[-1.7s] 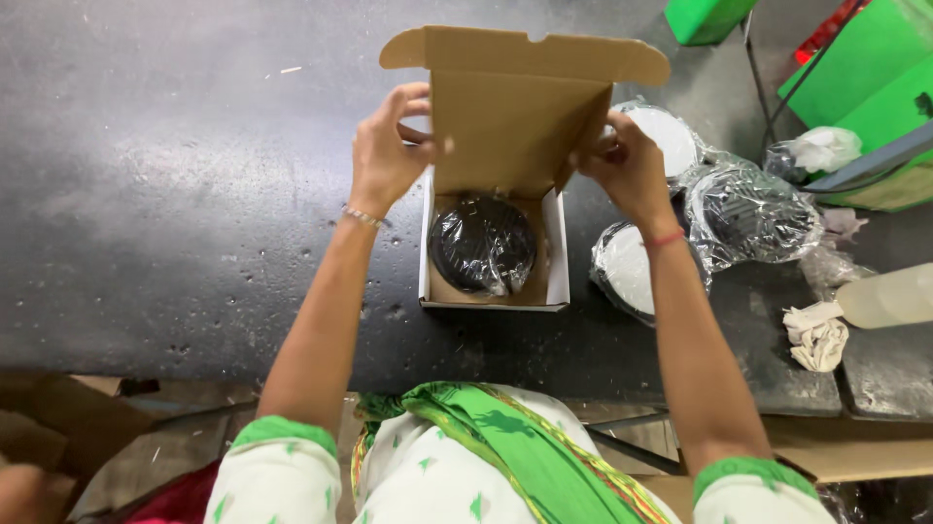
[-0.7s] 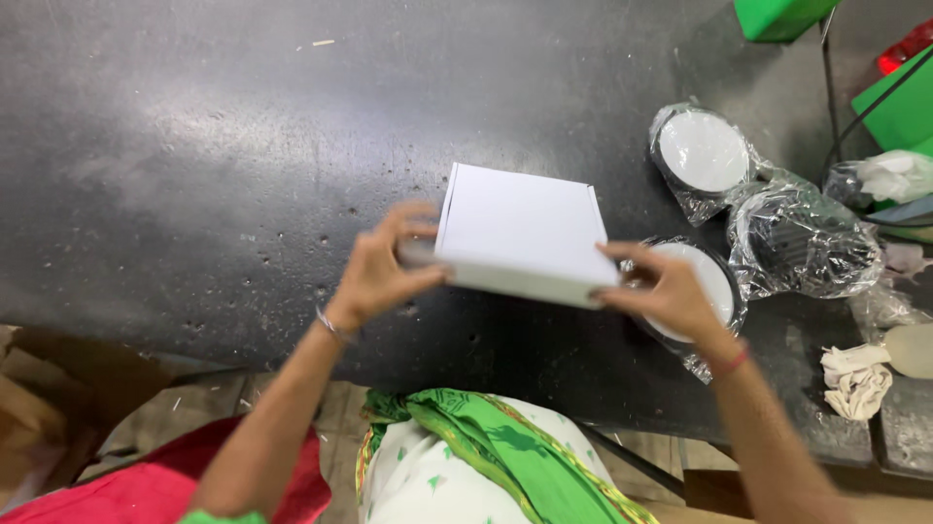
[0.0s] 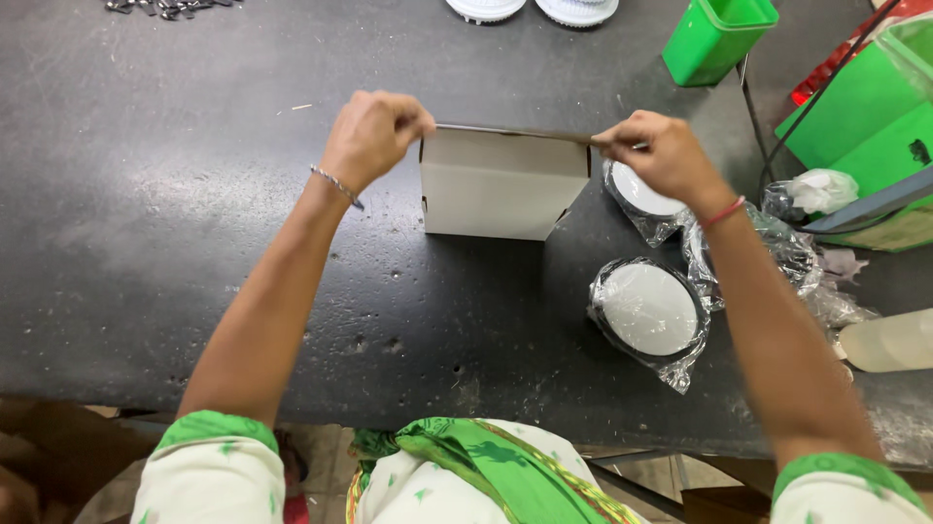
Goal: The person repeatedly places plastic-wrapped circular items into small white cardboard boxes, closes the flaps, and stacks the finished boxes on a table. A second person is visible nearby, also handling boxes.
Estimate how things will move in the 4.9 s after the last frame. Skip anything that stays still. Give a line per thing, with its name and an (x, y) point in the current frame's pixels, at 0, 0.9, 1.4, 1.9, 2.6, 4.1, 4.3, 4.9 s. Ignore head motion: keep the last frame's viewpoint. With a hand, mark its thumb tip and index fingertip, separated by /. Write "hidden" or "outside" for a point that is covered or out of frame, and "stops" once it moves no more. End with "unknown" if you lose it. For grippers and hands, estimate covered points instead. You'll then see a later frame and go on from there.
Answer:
white cardboard box: (503, 180) (506, 171) (504, 172) (500, 172) (502, 183) (542, 79) stops
white cardboard box: hidden hidden hidden hidden hidden (247, 238) (299, 221) (482, 197)
plastic-wrapped round light: (644, 192) (644, 192) (644, 192) (644, 192) (644, 192) (644, 192) (644, 192) (631, 210)
left hand: (432, 124)/(423, 119) (438, 104)/(427, 115) (442, 107)/(435, 114) (440, 107)/(433, 116) (441, 181)/(433, 109) (284, 314)/(276, 290) (347, 299)/(339, 278) (368, 228)/(334, 212)
right hand: (605, 148)/(604, 134) (600, 143)/(602, 143) (601, 146)/(603, 127) (601, 146)/(602, 128) (582, 204)/(602, 127) (493, 190)/(506, 170) (564, 196)/(585, 167) (693, 206)/(682, 204)

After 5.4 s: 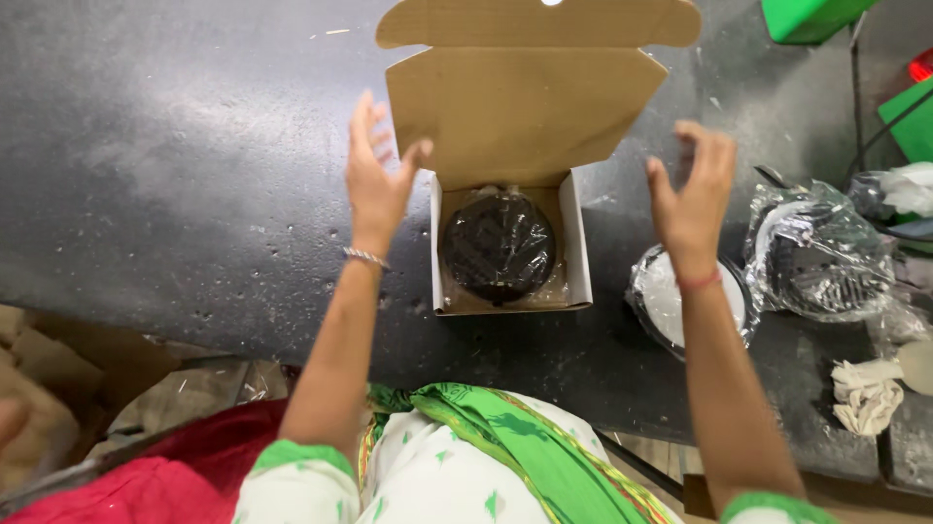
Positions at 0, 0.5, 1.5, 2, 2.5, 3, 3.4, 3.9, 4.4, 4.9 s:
white cardboard box: (510, 204) (508, 224) (529, 183) (518, 159) (518, 151) (520, 135) (524, 154) (527, 174) (539, 165) (539, 156)
left hand: (430, 144)/(366, 98) (437, 191)/(433, 155) (447, 190)/(419, 109) (450, 92)/(442, 76) (447, 52)/(440, 64) (456, 55)/(446, 64) (457, 68)/(447, 70) (425, 112)/(433, 77) (442, 89)/(442, 69) (426, 100)/(440, 64)
right hand: (652, 164)/(677, 134) (613, 206)/(610, 160) (620, 185)/(611, 164) (641, 112)/(635, 90) (632, 96)/(631, 85) (638, 103)/(639, 91) (634, 113)/(637, 102) (634, 126)/(640, 113) stops

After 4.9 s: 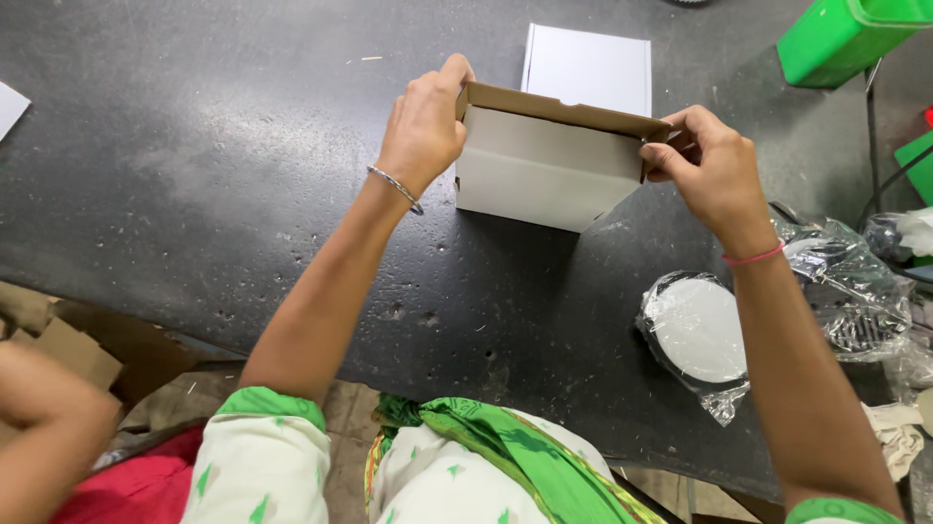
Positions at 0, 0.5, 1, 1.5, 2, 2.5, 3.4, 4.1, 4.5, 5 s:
white cardboard box: (548, 160) (551, 168) (551, 164) (557, 165) (549, 116) (551, 158) (585, 55) hidden hidden hidden
white cardboard box: hidden (256, 175) (256, 175) (256, 175) (256, 175) (256, 175) (269, 173) (512, 237) stops
plastic-wrapped round light: (698, 329) (698, 329) (698, 329) (698, 329) (698, 329) (698, 329) (698, 329) (686, 342) (504, 273) (497, 286)
left hand: (446, 115)/(461, 82) (450, 115)/(454, 94) (460, 100)/(459, 100) (469, 118)/(483, 82) (461, 126)/(468, 91) (497, 165)/(478, 129) (337, 244)/(329, 227) (464, 256)/(458, 225) (380, 202)/(376, 183) (436, 133)/(431, 102)
right hand: (649, 145)/(657, 133) (649, 151)/(655, 144) (649, 149)/(658, 140) (647, 145)/(662, 125) (638, 160)/(644, 122) (697, 153)/(669, 151) (646, 87)/(670, 74) (699, 317)/(718, 299) (525, 311)/(522, 306) (645, 164)/(662, 141)

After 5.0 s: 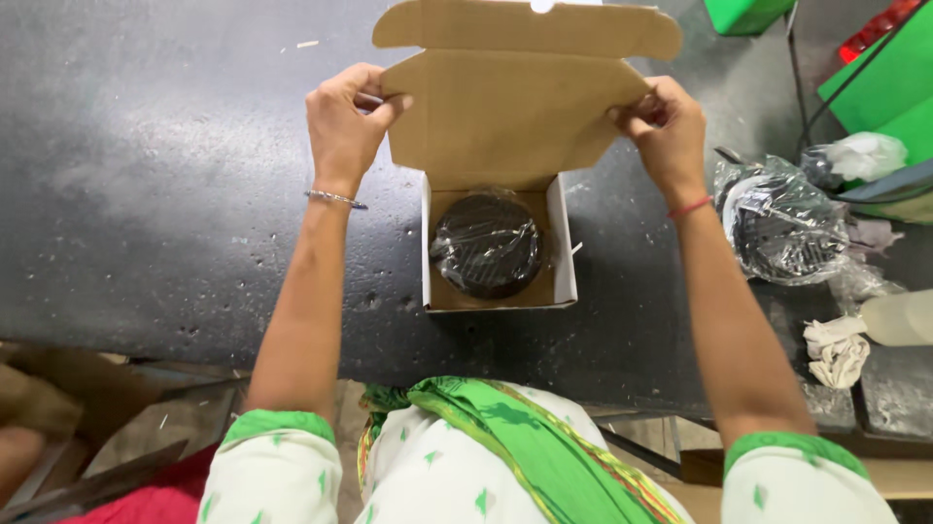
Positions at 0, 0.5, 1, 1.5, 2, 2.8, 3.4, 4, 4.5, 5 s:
white cardboard box: (499, 196) (509, 238) (500, 226) (510, 132) (513, 124) (519, 114) (522, 111) (529, 121) stops
left hand: (407, 98)/(399, 64) (414, 244)/(433, 234) (442, 306)/(435, 260) (450, 99)/(424, 72) (431, 51)/(420, 67) (445, 47)/(435, 52) (430, 81)/(426, 64) (431, 94)/(431, 64) (433, 62)/(439, 50) (449, 80)/(451, 40)
right hand: (611, 108)/(624, 84) (599, 252)/(584, 237) (572, 302)/(565, 255) (605, 101)/(618, 86) (623, 80)/(624, 79) (612, 89)/(618, 65) (616, 95)/(620, 73) (618, 106)/(624, 82) (621, 110)/(629, 89) (620, 103)/(628, 79)

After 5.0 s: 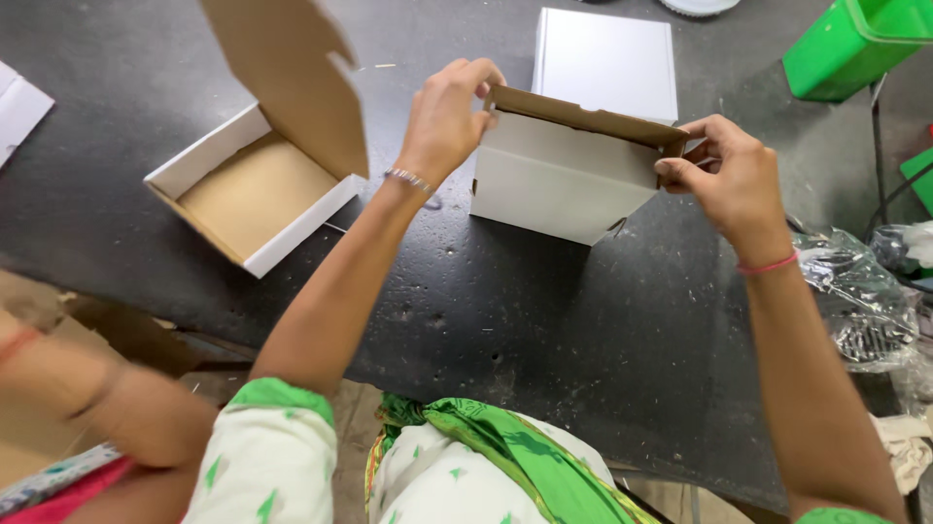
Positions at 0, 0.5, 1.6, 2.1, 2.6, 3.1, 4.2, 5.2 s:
white cardboard box: (566, 166) (567, 96) (605, 152) (613, 20) (613, 61) stops
white cardboard box: (262, 167) (262, 167) (262, 167) (262, 167) (432, 207) (520, 234) (528, 235) (528, 263)
plastic-wrapped round light: (853, 303) (853, 303) (853, 303) (853, 303) (853, 303) (796, 314) (507, 280) hidden
left hand: (490, 118)/(497, 81) (472, 126)/(484, 90) (535, 230)/(568, 216) (343, 201)/(292, 151) (472, 285)/(478, 259) (561, 279)/(553, 228) (463, 137)/(462, 109) (457, 323)/(467, 269)
right hand: (659, 161)/(670, 138) (653, 171)/(660, 131) (732, 227)/(666, 219) (679, 66)/(675, 76) (727, 175)/(757, 164) (841, 329)/(847, 335) (651, 176)/(669, 158) (582, 354)/(586, 301)

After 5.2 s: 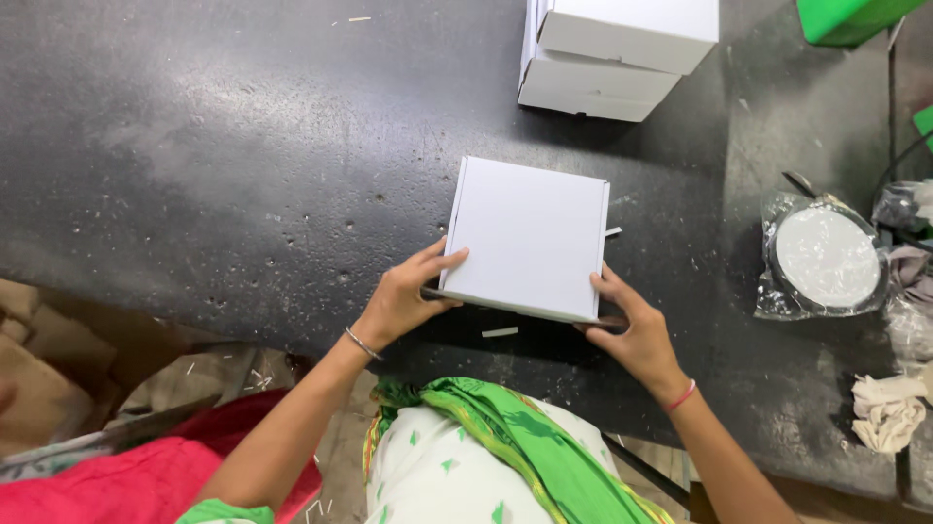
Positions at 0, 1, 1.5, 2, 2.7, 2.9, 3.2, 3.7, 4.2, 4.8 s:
white cardboard box: (528, 239) (542, 157) (547, 149) (554, 136) (550, 151) (544, 143) (546, 122) (555, 123) (547, 159) (547, 159)
left hand: (456, 305)/(464, 248) (471, 44)/(464, 53) (475, 41)/(464, 53) (484, 36)/(473, 51) (470, 138)/(470, 54) (458, 127)/(465, 47) (460, 114)/(462, 55) (467, 108)/(468, 91) (454, 157)/(449, 161) (481, 17)/outside
right hand: (587, 331)/(590, 276) (676, 102)/(673, 106) (670, 106)/(669, 97) (674, 104)/(675, 91) (659, 108)/(671, 81) (643, 160)/(665, 77) (655, 155)/(668, 86) (657, 158)/(660, 119) (628, 220)/(625, 218) (718, 68)/(702, 62)

